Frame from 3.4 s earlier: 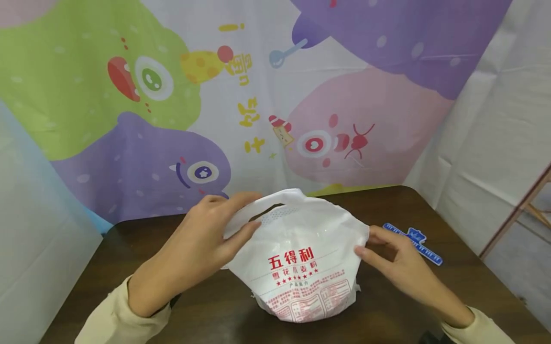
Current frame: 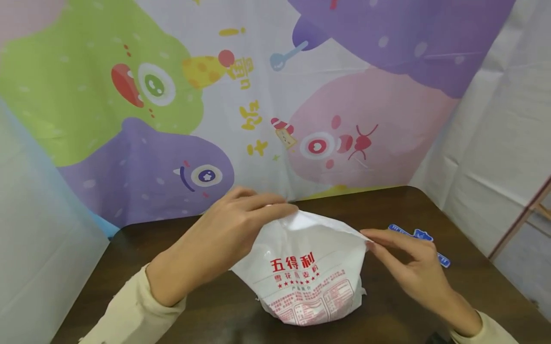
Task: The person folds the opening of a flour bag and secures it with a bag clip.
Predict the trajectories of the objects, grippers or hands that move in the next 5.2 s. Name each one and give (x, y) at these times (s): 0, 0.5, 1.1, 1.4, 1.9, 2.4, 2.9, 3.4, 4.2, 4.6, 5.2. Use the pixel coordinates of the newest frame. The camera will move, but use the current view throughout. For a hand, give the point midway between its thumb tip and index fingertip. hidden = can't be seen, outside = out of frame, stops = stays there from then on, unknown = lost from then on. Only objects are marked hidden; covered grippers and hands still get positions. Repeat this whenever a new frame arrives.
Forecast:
white flour bag with red print: (302, 269) (301, 271) (304, 276) (306, 277) (304, 276) (302, 277) (303, 277) (303, 277) (305, 282) (305, 281) (304, 277)
left hand: (273, 212) (269, 220) (290, 235) (293, 227) (281, 242) (277, 241) (275, 243) (276, 242) (287, 253) (285, 247) (283, 242)
right hand: (360, 239) (360, 244) (356, 236) (351, 237) (347, 244) (350, 244) (354, 243) (326, 238) (307, 238) (310, 239) (330, 236)

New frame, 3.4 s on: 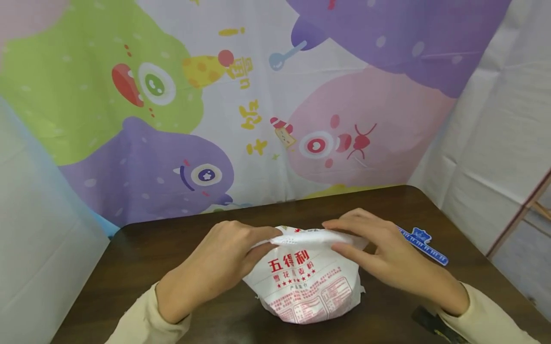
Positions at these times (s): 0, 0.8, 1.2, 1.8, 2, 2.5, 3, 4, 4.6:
left hand: (276, 240) (287, 250) (284, 245) (283, 240) (282, 240) (281, 239) (278, 239) (294, 237) (288, 237)
right hand: (325, 236) (306, 236) (309, 237) (329, 234) (335, 236) (345, 239) (346, 240) (317, 235) (324, 236)

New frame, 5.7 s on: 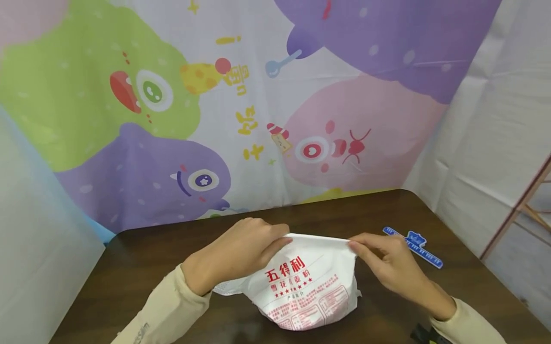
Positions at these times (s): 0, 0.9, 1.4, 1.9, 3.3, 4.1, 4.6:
right hand: (342, 243) (341, 241) (365, 235) (376, 226) (397, 224) (400, 235) (410, 240)

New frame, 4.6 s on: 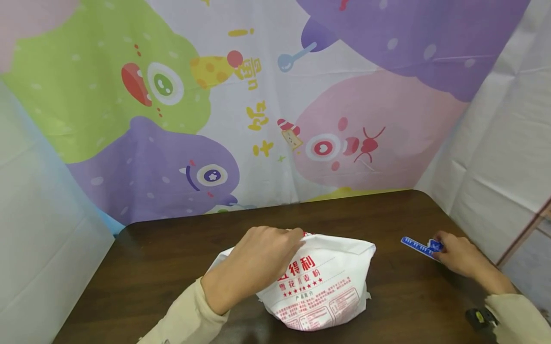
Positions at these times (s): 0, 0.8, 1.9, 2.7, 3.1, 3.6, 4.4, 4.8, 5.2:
blue and white bag clip: (429, 250) (433, 255) (431, 254) (425, 253) (420, 250) (408, 241) (398, 239) (384, 246) (365, 247)
right hand: (422, 243) (423, 246) (419, 245) (412, 244) (408, 242) (400, 237) (394, 235) (384, 240) (374, 243)

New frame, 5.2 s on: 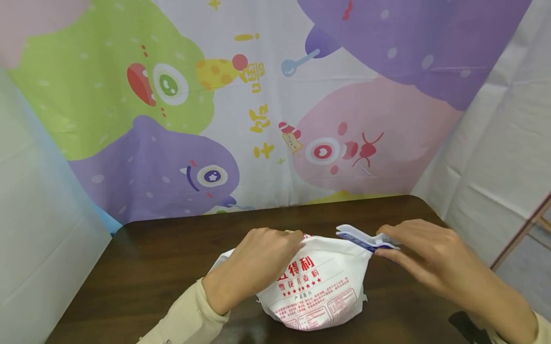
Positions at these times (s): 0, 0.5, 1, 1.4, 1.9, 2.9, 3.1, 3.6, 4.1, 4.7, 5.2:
white flour bag with red print: (307, 281) (307, 281) (306, 280) (306, 278) (305, 277) (300, 271) stops
blue and white bag clip: (368, 242) (359, 241) (344, 252) (346, 250) (348, 247) (355, 253) (356, 254) (361, 255) (360, 255) (369, 252) (383, 238)
left hand: (293, 245) (293, 245) (291, 244) (280, 243) (275, 239) (283, 224) (283, 226) (282, 230) (288, 231) stops
right hand: (372, 243) (358, 241) (337, 246) (339, 245) (342, 245) (350, 247) (351, 248) (358, 254) (355, 256) (366, 249) (380, 234)

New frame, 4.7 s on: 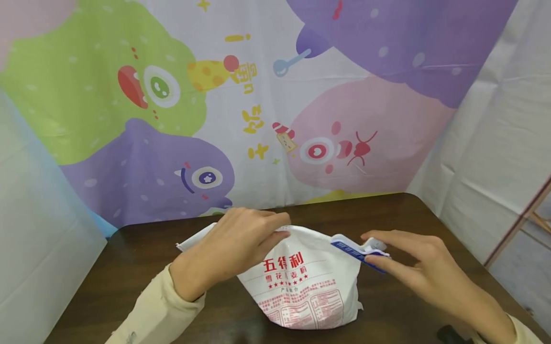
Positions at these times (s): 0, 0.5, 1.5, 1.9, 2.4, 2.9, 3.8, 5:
blue and white bag clip: (362, 251) (375, 237) (366, 232) (352, 228) (331, 233) (322, 236) (321, 238) (316, 239)
left hand: (279, 232) (278, 234) (272, 236) stops
right hand: (359, 248) (372, 233) (373, 238) (360, 232) (340, 234) (331, 235) (326, 238) (325, 240)

